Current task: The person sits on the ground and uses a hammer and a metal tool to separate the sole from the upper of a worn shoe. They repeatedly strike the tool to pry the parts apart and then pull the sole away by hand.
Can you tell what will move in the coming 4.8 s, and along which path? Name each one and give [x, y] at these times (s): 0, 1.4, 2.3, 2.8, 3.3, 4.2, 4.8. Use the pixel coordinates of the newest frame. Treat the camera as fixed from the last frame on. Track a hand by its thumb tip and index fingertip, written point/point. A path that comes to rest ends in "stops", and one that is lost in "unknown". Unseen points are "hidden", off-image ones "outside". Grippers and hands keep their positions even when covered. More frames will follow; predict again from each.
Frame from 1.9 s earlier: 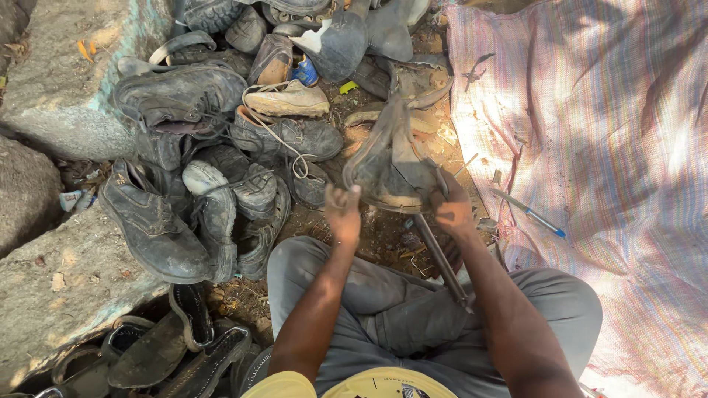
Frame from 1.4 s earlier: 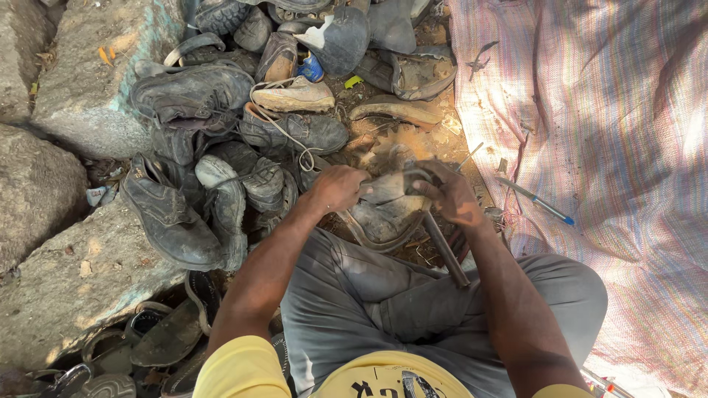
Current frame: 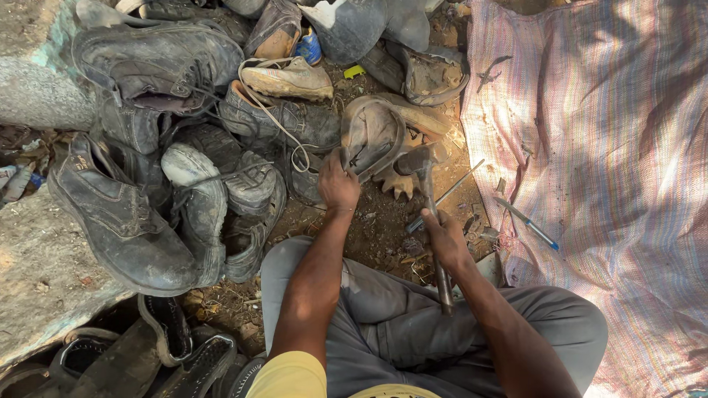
worn grey saddle-shaped shoe piece: [371, 138] [312, 116] [317, 112] [383, 120] [385, 119] [394, 124] [398, 122]
metal hammer: [430, 210] [464, 198] [464, 198] [464, 198] [465, 201] [430, 197] [503, 172]
left hand: [347, 169]/[335, 148] [302, 141]/[302, 140] [307, 145]/[306, 141] [354, 143]/[350, 140] [358, 137]/[351, 131] [368, 147]/[361, 132] [370, 146]/[365, 132]
right hand: [425, 211]/[427, 228] [383, 186]/[390, 152] [369, 176]/[376, 146] [399, 229]/[405, 199] [448, 209]/[465, 207] [425, 199]/[434, 213] [476, 173]/[481, 182]

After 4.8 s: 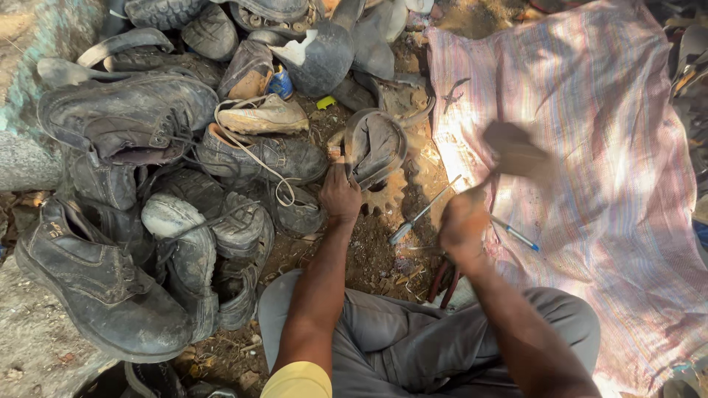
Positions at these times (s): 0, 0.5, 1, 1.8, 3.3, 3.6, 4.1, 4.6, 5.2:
worn grey saddle-shaped shoe piece: [374, 148] [374, 148] [374, 148] [377, 146] [383, 141] [392, 145] [393, 147] [383, 132] [392, 136]
metal hammer: [487, 188] [637, 175] [435, 215] [453, 211] [424, 229] [432, 216] [426, 229] [430, 215] [453, 215]
left hand: [349, 174]/[342, 162] [350, 171]/[342, 161] [349, 178]/[340, 162] [350, 171]/[342, 159] [363, 169]/[358, 169] [378, 169]/[368, 167] [380, 157]/[372, 164] [359, 140]/[348, 139] [369, 150]/[363, 136]
right hand: [459, 191]/[464, 199] [653, 187]/[611, 176] [433, 222]/[436, 247] [451, 219]/[453, 245] [416, 232]/[418, 249] [420, 228]/[423, 245] [413, 232]/[415, 246] [418, 227]/[424, 233] [438, 219]/[436, 237]

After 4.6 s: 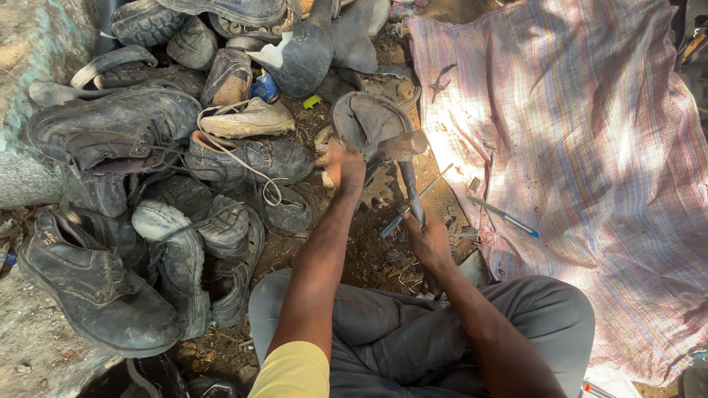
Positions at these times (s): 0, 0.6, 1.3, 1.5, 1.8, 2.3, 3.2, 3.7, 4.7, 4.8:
worn grey saddle-shaped shoe piece: [371, 127] [378, 130] [381, 134] [384, 138] [385, 151] [377, 152] [381, 137] stops
metal hammer: [415, 205] [429, 201] [422, 209] [455, 189] [414, 225] [411, 222] [407, 214] [557, 160] [604, 202] [430, 204]
left hand: [348, 137]/[337, 137] [357, 146]/[350, 133] [360, 156]/[348, 138] [364, 154]/[349, 139] [355, 159]/[347, 146] [348, 152]/[341, 143] [354, 166]/[345, 157] stops
right hand: [407, 217]/[414, 223] [419, 207]/[420, 225] [417, 218]/[420, 236] [444, 208]/[446, 224] [407, 228]/[418, 234] [404, 227]/[409, 240] [401, 223]/[409, 231] [522, 206]/[505, 195] [540, 198]/[511, 189] [408, 211]/[415, 225]

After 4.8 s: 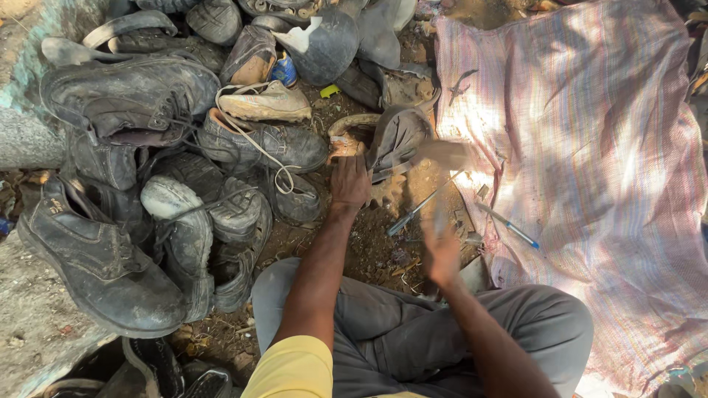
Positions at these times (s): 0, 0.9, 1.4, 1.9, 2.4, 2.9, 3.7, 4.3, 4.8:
worn grey saddle-shaped shoe piece: [398, 140] [398, 142] [397, 141] [398, 140] [399, 140] [369, 129] [390, 181] [348, 142] [367, 138]
metal hammer: [441, 210] [422, 220] [653, 172] [462, 198] [416, 218] [418, 246] [406, 251] [414, 250] [423, 244]
left hand: [367, 168]/[359, 156] [369, 170]/[359, 154] [367, 171]/[360, 160] [369, 168]/[359, 155] [365, 168]/[360, 160] [340, 154]/[333, 150] [370, 195]/[340, 174] [337, 158]/[333, 163] [360, 150]/[353, 143]
right hand: [419, 215]/[423, 230] [417, 224]/[420, 245] [629, 227]/[579, 213] [463, 218]/[453, 241] [409, 227]/[418, 245] [406, 247]/[410, 268] [396, 209]/[392, 214] [404, 246]/[413, 244] [416, 237]/[418, 251]

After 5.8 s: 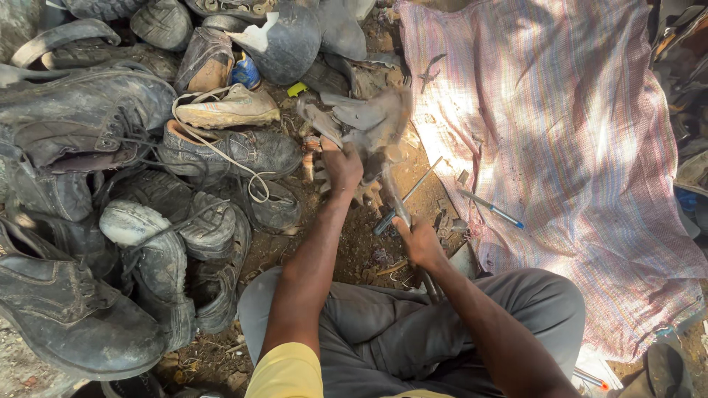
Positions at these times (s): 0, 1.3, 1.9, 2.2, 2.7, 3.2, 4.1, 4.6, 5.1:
worn grey saddle-shaped shoe piece: [360, 122] [347, 124] [357, 114] [350, 124] [350, 125] [361, 137] [364, 125] [351, 130] [324, 129]
metal hammer: [398, 210] [607, 192] [450, 199] [642, 87] [466, 190] [406, 223] [412, 220] [597, 116] [428, 241]
left hand: [347, 142]/[346, 142] [332, 140]/[326, 136] [342, 146]/[335, 143] [332, 143]/[319, 129] [332, 145]/[327, 142] [346, 137]/[324, 126] [340, 149]/[335, 144] [334, 153]/[320, 138] [308, 148]/[290, 136]
right hand: [396, 217]/[406, 233] [581, 202]/[547, 205] [446, 215]/[444, 237] [548, 198]/[528, 192] [459, 207]/[458, 224] [420, 215]/[432, 227] [410, 228]/[412, 247] [507, 194]/[495, 201] [423, 235]/[424, 257]

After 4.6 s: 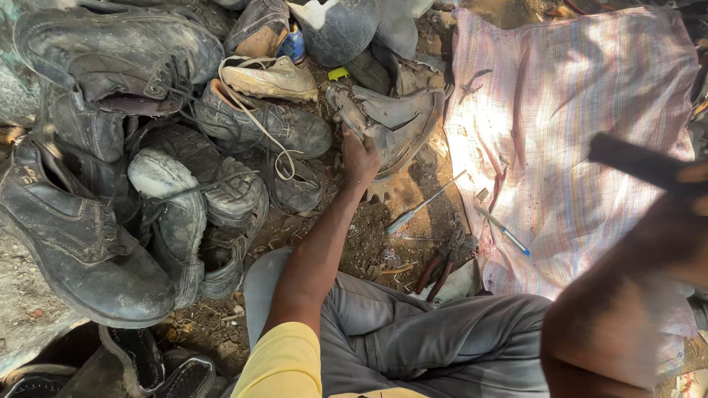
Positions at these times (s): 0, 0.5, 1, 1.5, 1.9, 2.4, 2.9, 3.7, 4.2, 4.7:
worn grey saddle-shaped shoe piece: [389, 124] [364, 116] [374, 178] [374, 204] [374, 207] [378, 204] [379, 195] [385, 192] [410, 204] [388, 197]
metal hammer: [653, 166] [439, 249] [431, 259] stops
left hand: [367, 142]/[356, 125] [343, 132]/[327, 116] [354, 185]/[344, 164] [337, 189]/[325, 170] [332, 189]/[319, 165] [337, 196]/[317, 168] [345, 193]/[322, 165] [350, 175]/[346, 168] [429, 246]/[420, 245] [371, 214]/[362, 221]
right hand: [543, 222]/[525, 226] [436, 242]/[432, 264] [410, 256]/[404, 229] [365, 258]/[361, 250] [372, 295]/[366, 283] [414, 271]/[411, 260] [389, 219]/[398, 224] [410, 248]/[404, 251] [424, 249]/[420, 255] [403, 263]/[399, 261]

